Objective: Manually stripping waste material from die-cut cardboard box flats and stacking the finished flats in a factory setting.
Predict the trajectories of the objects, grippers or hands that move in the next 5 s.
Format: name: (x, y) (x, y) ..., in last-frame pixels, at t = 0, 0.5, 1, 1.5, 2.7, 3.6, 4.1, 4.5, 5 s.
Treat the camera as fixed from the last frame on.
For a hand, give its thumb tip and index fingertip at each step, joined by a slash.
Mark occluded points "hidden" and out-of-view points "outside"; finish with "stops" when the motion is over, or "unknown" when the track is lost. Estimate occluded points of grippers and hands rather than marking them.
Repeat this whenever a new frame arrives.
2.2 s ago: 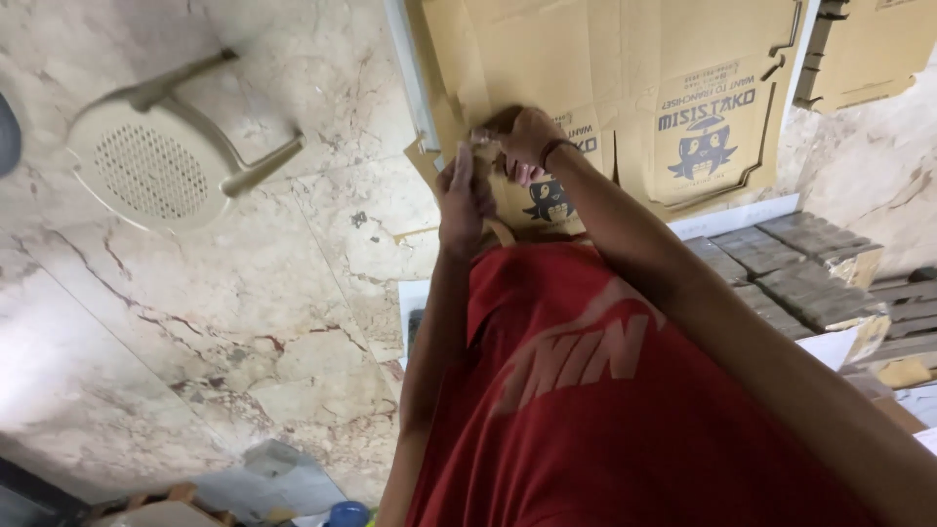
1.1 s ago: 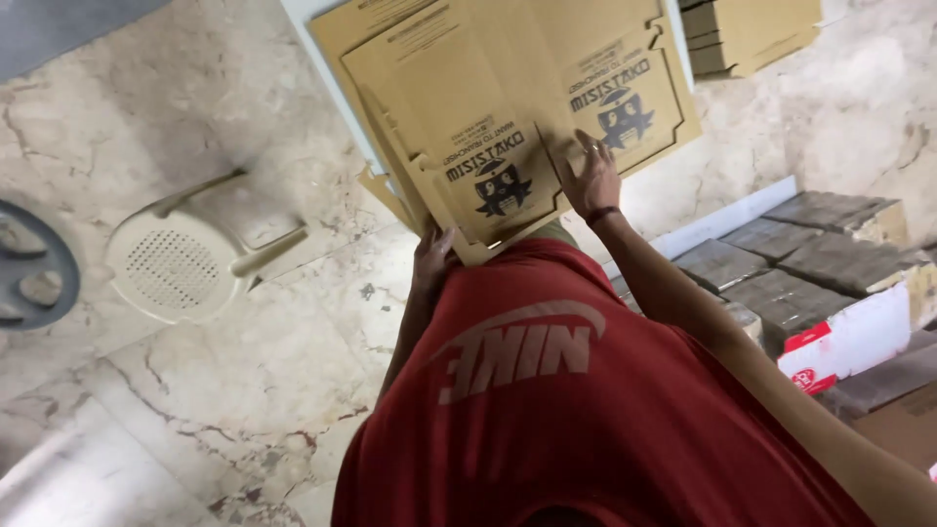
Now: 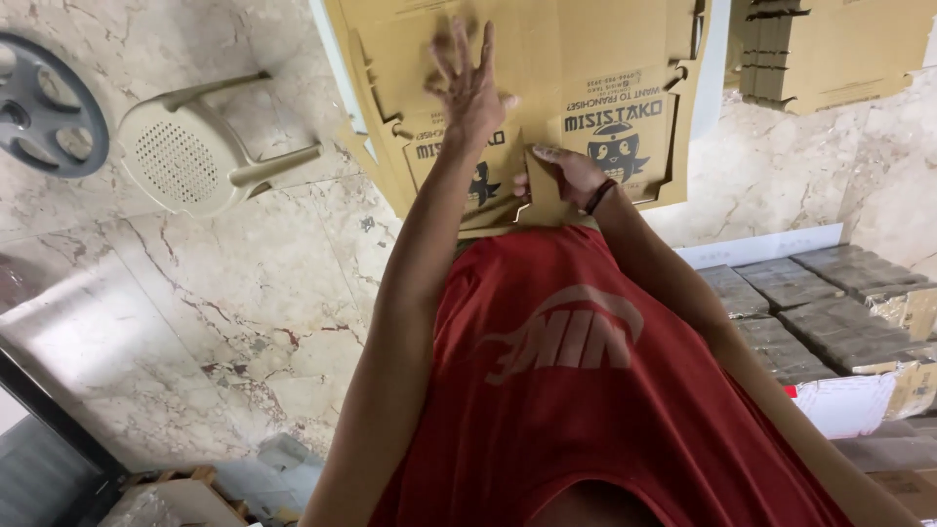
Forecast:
printed die-cut cardboard sheet: (520, 81) (525, 66) (521, 60) (530, 46) (511, 57) (514, 25) (532, 30) (518, 47) (511, 52)
left hand: (502, 102)/(483, 29) (493, 109)/(488, 24) (461, 99)/(487, 16) (511, 50)/(501, 29) (517, 81)/(541, 104) (516, 63)/(530, 73) (528, 34)/(546, 62) (518, 73)/(520, 116) outside
right hand: (535, 148)/(523, 151) (534, 111)/(523, 138) (545, 105)/(534, 140) (526, 92)/(519, 119) (532, 77)/(557, 108) (530, 47)/(551, 66) (541, 41)/(550, 61) (542, 52)/(557, 84) (520, 217)/(515, 219)

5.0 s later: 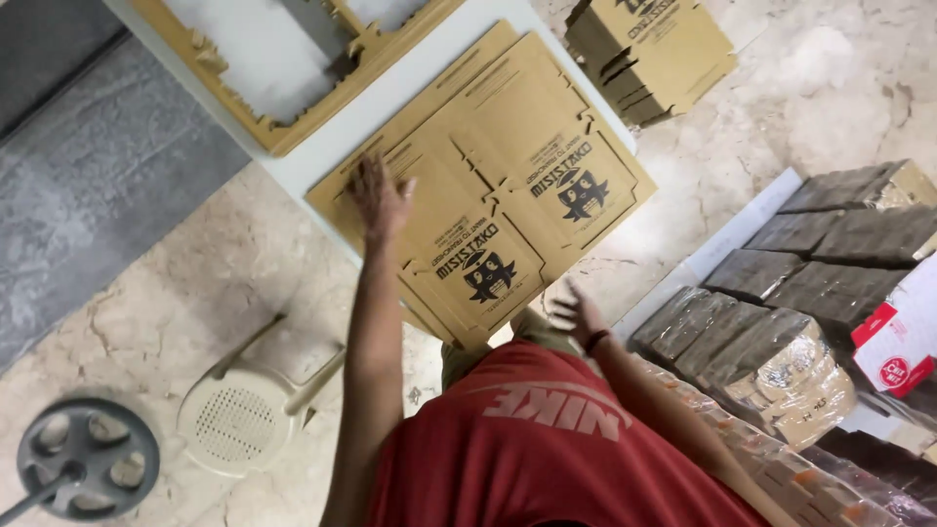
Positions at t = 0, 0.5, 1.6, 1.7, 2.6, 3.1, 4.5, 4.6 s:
printed die-cut cardboard sheet: (490, 183) (500, 223) (514, 259) (517, 259) (476, 227) (467, 201) stops
left hand: (418, 183)/(384, 154) (395, 235)/(391, 226) (557, 344)/(567, 340) (547, 343)/(555, 340) (435, 373)/(416, 364) (423, 347)/(403, 344) (579, 213)/(563, 159) (572, 210)/(563, 159)
right hand: (565, 287)/(562, 293) (530, 322)/(533, 320) (598, 337)/(591, 325) (598, 330)/(594, 325) (621, 223)/(623, 218) (606, 195)/(608, 196) stops

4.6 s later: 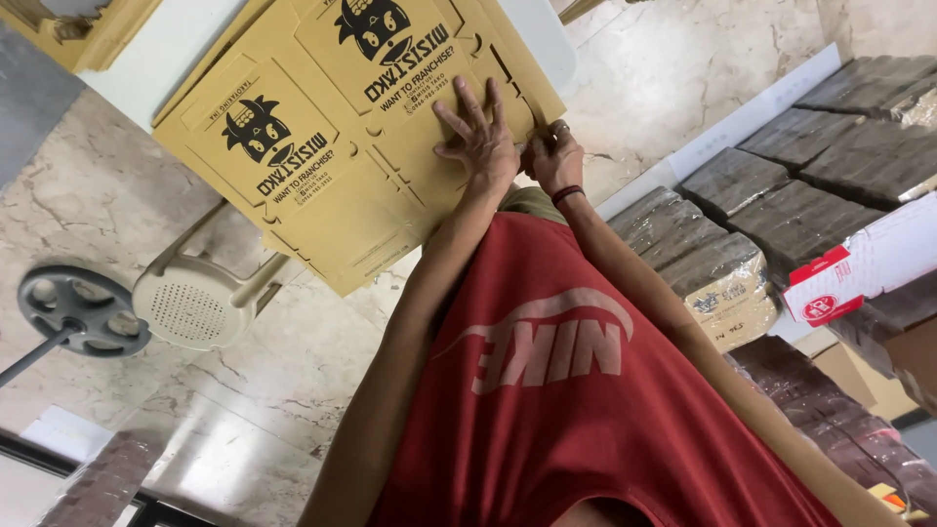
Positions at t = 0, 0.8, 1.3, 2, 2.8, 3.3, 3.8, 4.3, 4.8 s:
printed die-cut cardboard sheet: (363, 129) (359, 130) (370, 128) (367, 128) (393, 124) (394, 110) (376, 91) (378, 99) (385, 97)
left hand: (497, 146)/(489, 79) (496, 150)/(488, 80) (509, 139)/(494, 81) (487, 77)/(529, 54) (465, 99)/(477, 100) (482, 83)/(504, 74) (457, 26)/(479, 1) (435, 2)/outside (455, 34)/(478, 22)
right hand: (538, 137)/(543, 140) (532, 143)/(543, 167) (534, 159)/(550, 179) (538, 150)/(563, 138) (559, 140)/(561, 150) (584, 125)/(551, 132) (494, 84)/(515, 87) (486, 73)/(485, 78) (502, 57)/(498, 62)

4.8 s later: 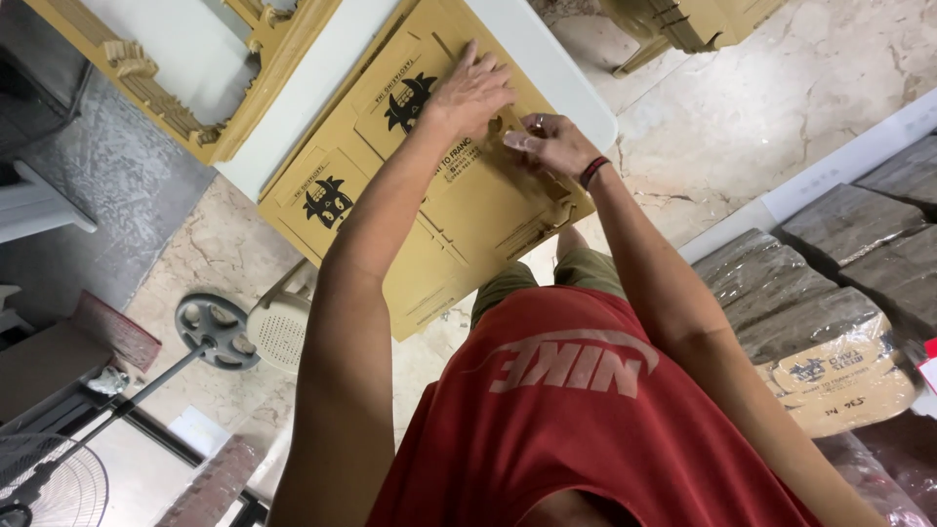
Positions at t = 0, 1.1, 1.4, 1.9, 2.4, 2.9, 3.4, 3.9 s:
printed die-cut cardboard sheet: (417, 176) (423, 187) (419, 185) (412, 186) (405, 181) (408, 186) (398, 199) (400, 212)
left hand: (484, 114)/(505, 101) (468, 86)/(498, 80) (447, 64)/(475, 37) (440, 57)/(469, 22) (430, 42)/(423, 31) (494, 179)/(491, 178) (443, 229)/(465, 227) (410, 256)/(420, 260)
right hand: (515, 139)/(516, 140) (566, 220)/(568, 217) (574, 203)/(574, 221) (564, 219)/(573, 213) (562, 216)/(574, 198) (580, 231)/(586, 206) (531, 217)/(542, 228) (538, 187)/(549, 194)

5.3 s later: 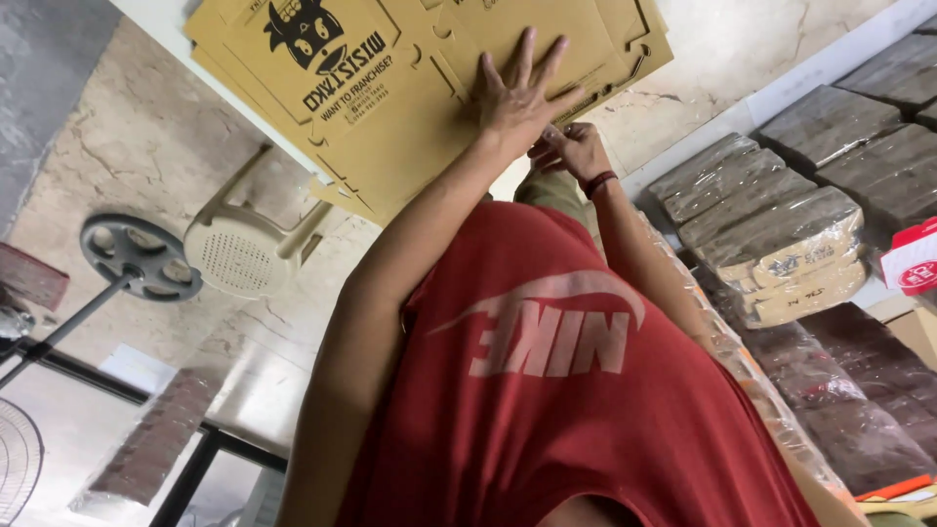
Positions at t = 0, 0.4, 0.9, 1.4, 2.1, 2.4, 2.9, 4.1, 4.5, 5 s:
printed die-cut cardboard sheet: (432, 66) (429, 55) (428, 76) (435, 94) (436, 88) (440, 72) (435, 69) (419, 23) (406, 19) (390, 39)
printed cardboard box flat: (542, 37) (549, 28) (542, 60) (543, 74) (524, 60) (513, 32) (497, 3) outside outside outside
left hand: (531, 113)/(584, 82) (507, 102)/(583, 84) (512, 103)/(569, 58) (524, 109)/(578, 71) (504, 99)/(577, 73) (518, 97)/(577, 35) (534, 89)/(573, 23) (510, 27)/(502, 34) (467, 73)/(468, 67) (481, 64)/(482, 67)
right hand: (541, 124)/(536, 148) (539, 122)/(532, 157) (507, 150)/(507, 174) (526, 158)/(524, 181) (532, 134)/(535, 172) (534, 129)/(534, 158) (533, 137)/(531, 171) (667, 33)/(677, 12) (650, 18)/(661, 11) outside

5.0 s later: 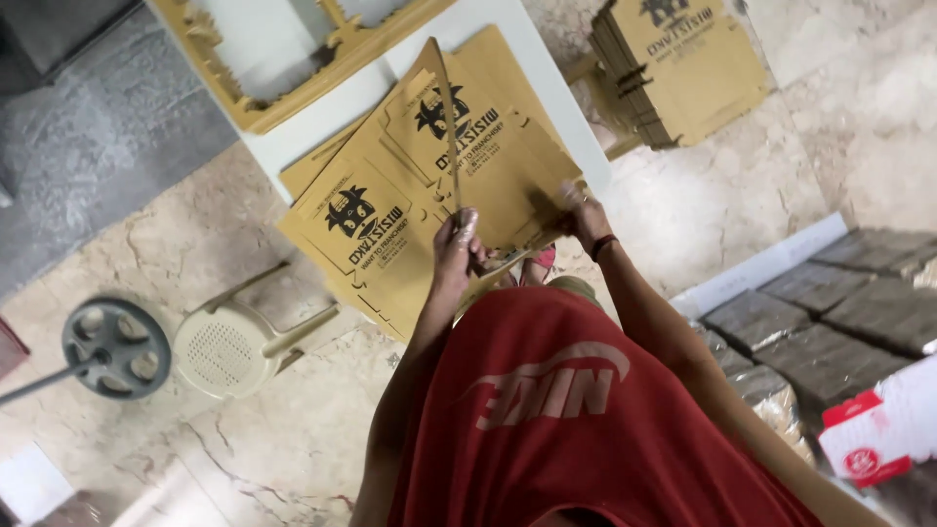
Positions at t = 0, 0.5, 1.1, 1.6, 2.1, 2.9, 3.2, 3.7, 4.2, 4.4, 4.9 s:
printed die-cut cardboard sheet: (417, 198) (411, 203) (425, 200) (421, 211) (421, 211) (421, 211) (428, 214) (443, 220) (438, 231) (442, 231) (433, 232)
printed cardboard box flat: (483, 154) (495, 155) (687, 136) (877, 2) (703, 34) (677, 90) stops
left hand: (474, 214)/(475, 217) (494, 202)/(484, 195) (570, 185)/(529, 165) (528, 286)/(525, 272) (519, 399)/(515, 395) (441, 355)/(421, 385) (410, 351)/(395, 361) (379, 338)/(356, 335) (450, 270)/(401, 237) (459, 270)/(409, 241) (446, 288)/(425, 240)
right hand: (563, 193)/(565, 197) (564, 203)/(569, 216) (786, 190)/(783, 206) (936, 25)/(934, 33) (753, 87)/(756, 98) (721, 130)/(710, 144) (561, 263)/(553, 263) (472, 279)/(468, 275) (461, 285)/(468, 287) (469, 279)/(469, 283) (474, 283)/(479, 290)

